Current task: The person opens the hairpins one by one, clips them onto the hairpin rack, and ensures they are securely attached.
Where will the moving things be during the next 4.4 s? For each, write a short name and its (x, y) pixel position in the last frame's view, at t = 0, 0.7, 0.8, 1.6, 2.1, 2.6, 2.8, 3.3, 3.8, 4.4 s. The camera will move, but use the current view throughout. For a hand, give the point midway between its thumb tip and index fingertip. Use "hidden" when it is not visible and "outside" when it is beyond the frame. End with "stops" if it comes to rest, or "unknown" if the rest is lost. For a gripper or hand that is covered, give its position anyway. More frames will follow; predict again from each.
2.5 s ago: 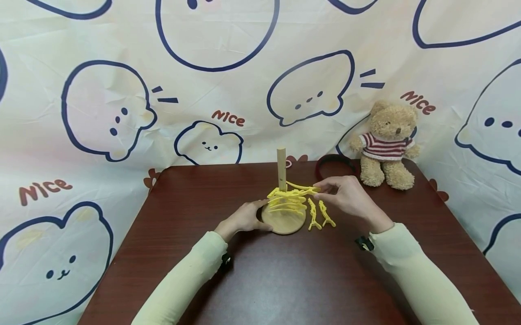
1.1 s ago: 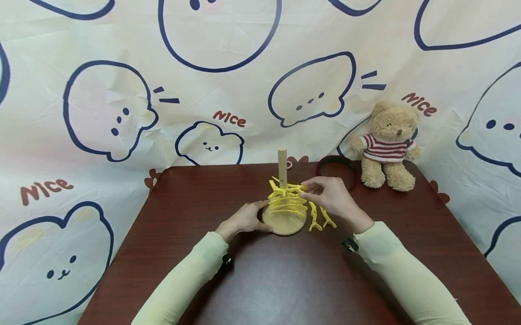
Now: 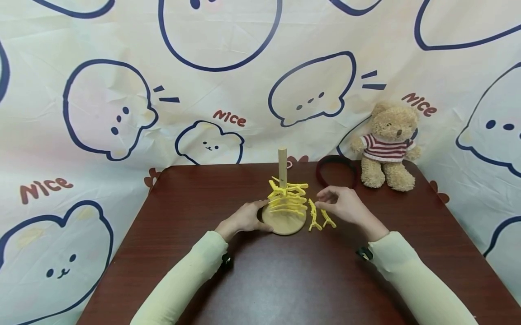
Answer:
yellow hair clip: (326, 216) (324, 210) (324, 210) (326, 207) (329, 205) (333, 195) (332, 192) (324, 183) (314, 181) (309, 182)
right hand: (311, 201) (320, 220) (320, 221) (328, 219) (333, 214) (339, 200) (338, 196) (332, 187) (326, 185) (321, 184)

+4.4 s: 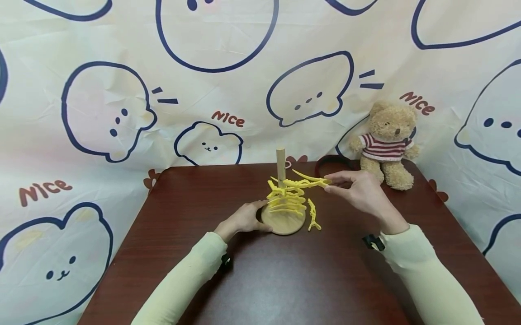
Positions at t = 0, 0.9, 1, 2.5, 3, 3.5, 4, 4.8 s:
yellow hair clip: (307, 181) (287, 182) stops
yellow hair clip: (313, 214) (313, 214) (313, 214) (313, 214) (313, 214) (313, 212) (317, 208) (323, 204)
right hand: (319, 184) (299, 183) (298, 184) (308, 198) (309, 220) (309, 223) (318, 219) (325, 214)

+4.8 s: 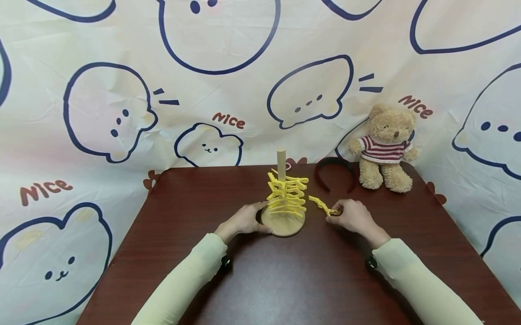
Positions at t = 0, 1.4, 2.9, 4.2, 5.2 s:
yellow hair clip: (323, 206) (324, 170) (295, 173) (286, 174) hidden
right hand: (325, 215) (333, 177) (302, 178) (295, 178) unknown

